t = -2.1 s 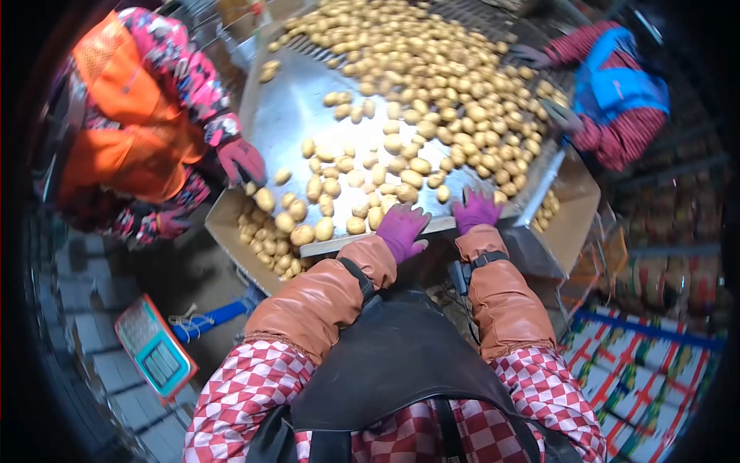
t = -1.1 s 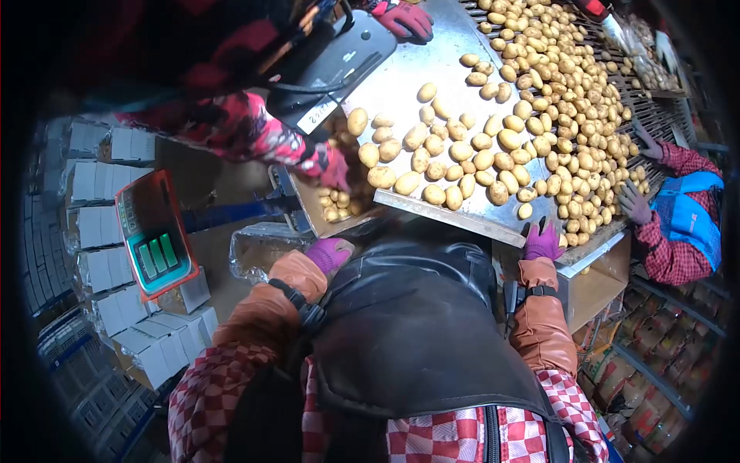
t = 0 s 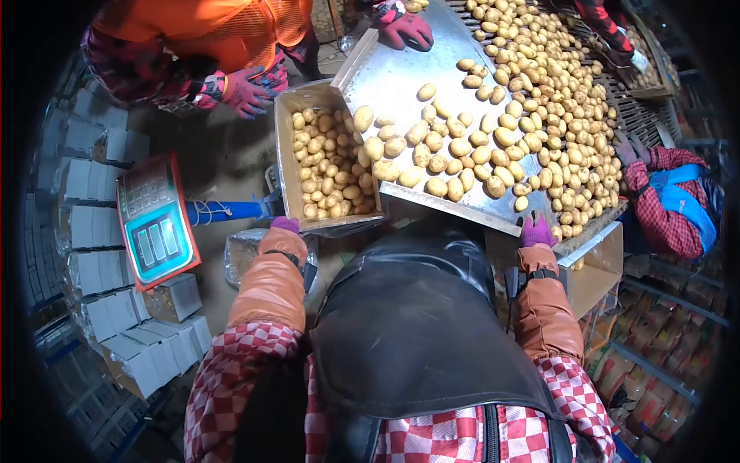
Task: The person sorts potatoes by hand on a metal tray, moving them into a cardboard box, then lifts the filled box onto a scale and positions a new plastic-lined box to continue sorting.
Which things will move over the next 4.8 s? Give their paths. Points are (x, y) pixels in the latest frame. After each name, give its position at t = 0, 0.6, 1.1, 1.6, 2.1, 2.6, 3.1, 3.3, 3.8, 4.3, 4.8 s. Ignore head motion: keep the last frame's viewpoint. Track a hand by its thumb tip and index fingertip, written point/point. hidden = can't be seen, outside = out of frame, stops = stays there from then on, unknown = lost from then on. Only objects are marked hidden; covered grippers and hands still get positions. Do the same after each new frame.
open cardboard box of potatoes: (328, 160) (342, 139) stops
yellow potato: hidden hidden hidden hidden hidden hidden hidden hidden outside (536, 110) hidden
left hand: (302, 234)/(296, 228) (343, 169)/(330, 145) (507, 204)/(512, 186) (475, 116)/(473, 107) (528, 120)/(534, 110) (539, 128)/(538, 115) (525, 125)/(523, 112) (523, 123)/(522, 106) outside (545, 115)/(537, 116) (558, 141)/(556, 152)
right hand: (524, 218)/(536, 210) (519, 225)/(524, 218) (541, 225)/(540, 213) (569, 225)/(572, 210) (562, 184)/(570, 174) (560, 191)/(568, 181) (556, 182)/(565, 172) (557, 181)/(566, 171) (577, 167)/(580, 164) (638, 94)/(645, 95) (538, 149)/(541, 129)

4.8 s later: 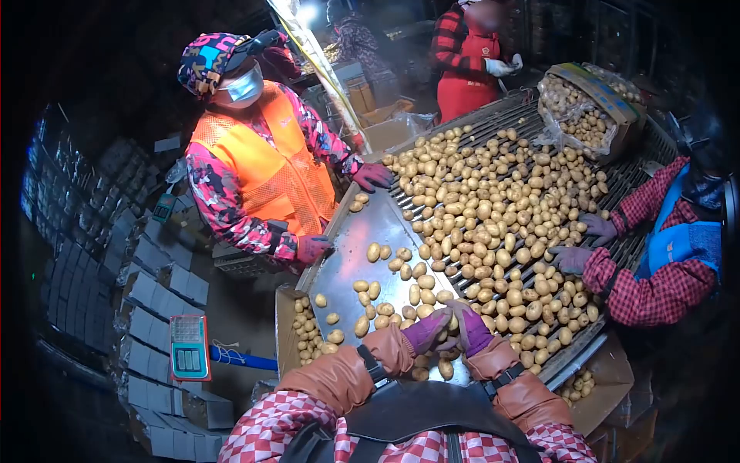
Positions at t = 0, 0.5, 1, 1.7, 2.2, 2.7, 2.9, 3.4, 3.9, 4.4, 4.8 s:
handful of potatoes: (449, 326) (429, 321) (379, 330) hidden hidden hidden hidden hidden hidden hidden hidden
handful of potatoes: hidden hidden hidden hidden hidden hidden hidden (458, 310) (468, 314) (468, 316) (476, 318)
left hand: (450, 312)/(461, 320) (421, 300)/(437, 306) (381, 320)/(385, 312) (372, 331)/(362, 318) (403, 321)/(402, 305) (411, 273)/(416, 250) (412, 279)/(415, 260) (453, 285)/(455, 272) (429, 250)/(429, 239) (435, 254)/(444, 236) (443, 252)/(445, 232)
right hand: (445, 323)/(446, 303) (455, 300)/(448, 294) (521, 315)/(529, 302) (528, 336)/(541, 323) (529, 338)/(540, 323) (529, 340)/(542, 323) (528, 323)/(538, 308) (472, 297)/(455, 293) (486, 298)/(464, 295) (480, 304)/(466, 297) (485, 308)/(469, 300)

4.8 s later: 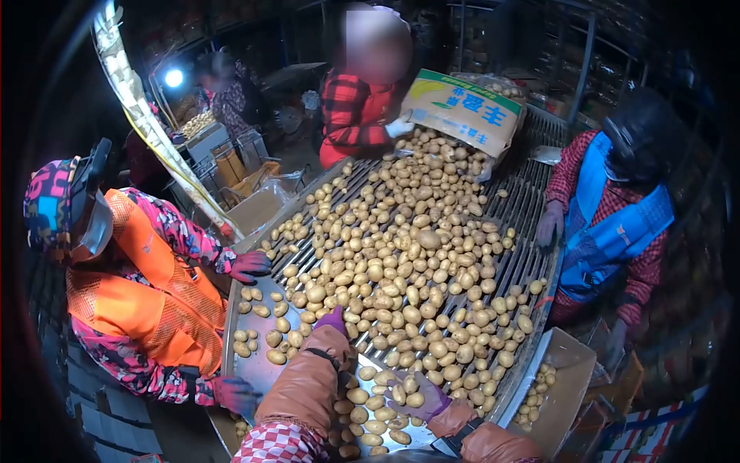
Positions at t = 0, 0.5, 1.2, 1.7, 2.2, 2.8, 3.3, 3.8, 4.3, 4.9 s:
handful of potatoes: (406, 392) (413, 397) (389, 410) (258, 462) hidden hidden hidden hidden hidden hidden
handful of potatoes: hidden hidden hidden hidden hidden hidden (414, 391) hidden hidden (432, 409)
left hand: (346, 330)/(341, 308) (346, 334)/(336, 312) (393, 421)/(380, 390) (254, 460)/(247, 448) (359, 421)/(345, 396) (306, 327)/(302, 319) (365, 304)/(368, 287) (355, 302)/(363, 286) (350, 310)/(352, 295) (421, 375)/(419, 364)
right hand: (411, 381)/(391, 376) (416, 388)/(402, 380) (387, 424)/(389, 392) outside (430, 359)/(437, 339) (429, 401)/(438, 376) (413, 374)/(403, 369) (416, 334)/(416, 321) (382, 365)/(376, 352) (449, 389)/(422, 391)

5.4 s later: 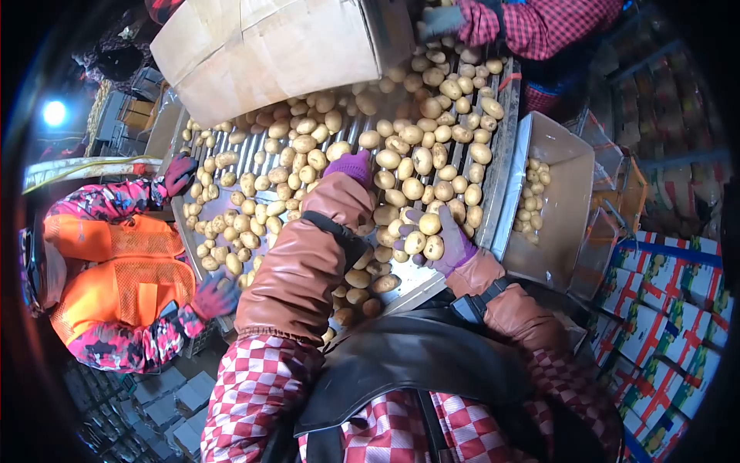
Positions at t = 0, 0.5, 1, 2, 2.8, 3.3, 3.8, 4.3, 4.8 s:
handful of potatoes: (423, 236) (423, 226) (441, 222) (410, 230) hidden hidden hidden hidden hidden
handful of potatoes: hidden hidden hidden hidden hidden hidden hidden (400, 172) (349, 239)
left hand: (372, 163)/(369, 154) (420, 211)/(409, 196) (395, 159)/(392, 146) (399, 213)/(386, 194) (262, 354)/(253, 352) (418, 223)/(421, 188) (384, 252)/(381, 220) (339, 216)/(354, 206) (326, 227)/(349, 218)
right hand: (447, 203)/(406, 214) (447, 194)/(417, 197) (473, 192)/(421, 195) (431, 203)/(407, 211) (312, 306)/(307, 298) (431, 148)/(429, 131) (431, 155)/(428, 141) (398, 186)/(393, 162) (448, 85)/(446, 76)

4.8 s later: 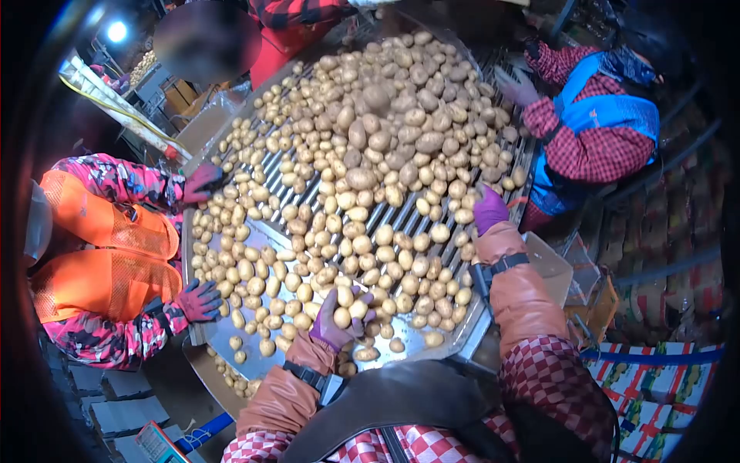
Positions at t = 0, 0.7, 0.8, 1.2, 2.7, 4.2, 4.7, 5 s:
handful of potatoes: (349, 307) (344, 311) (340, 312) (346, 326) hidden hidden hidden hidden
handful of potatoes: hidden hidden hidden hidden hidden (364, 328) (279, 397) (220, 410)
left hand: (332, 290)/(355, 289) (327, 294)/(355, 292) (320, 295)/(348, 290) (329, 314)/(349, 303) (294, 276)/(285, 267) (324, 345)/(319, 334) (266, 379)/(275, 363) (233, 395)/(220, 388)
right hand: (470, 198)/(470, 189) (477, 206)/(481, 191) (472, 206)/(480, 191) (356, 312)/(350, 292) (456, 292)/(462, 270) (364, 339)/(357, 317) (284, 409)/(260, 396) (279, 316)/(270, 300)

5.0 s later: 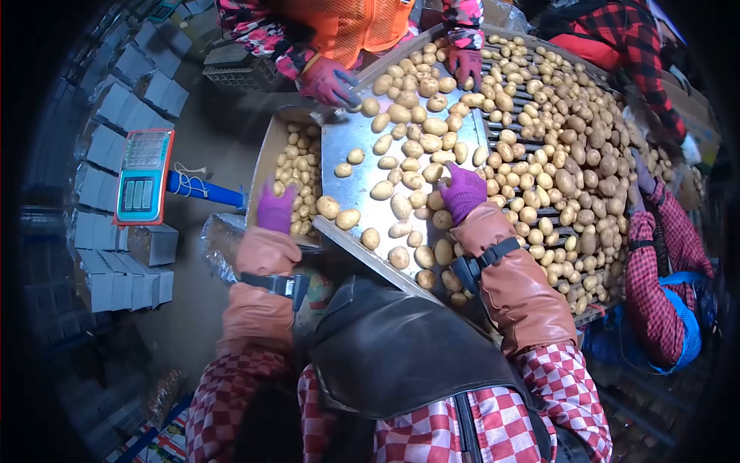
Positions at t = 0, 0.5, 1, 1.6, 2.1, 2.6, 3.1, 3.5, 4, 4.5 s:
handful of potatoes: hidden hidden hidden hidden hidden hidden (538, 297) (550, 324) hidden hidden
left hand: (315, 190)/(309, 171) (424, 174)/(413, 162) (425, 179)/(440, 182) (347, 191)/(339, 169) (469, 260)/(492, 250) (442, 267)/(465, 248) (483, 273)/(498, 263) (535, 253)/(556, 249) (483, 284)/(497, 273) (533, 253)/(547, 244)
right hand: (440, 184)/(445, 166) (464, 195)/(471, 181) (433, 226)/(435, 192) (525, 271)/(541, 255) (489, 325)/(513, 312) (540, 306)/(551, 300) (535, 295)/(543, 292) (566, 328)/(562, 314) (541, 268)/(550, 265) (544, 287)/(549, 284)

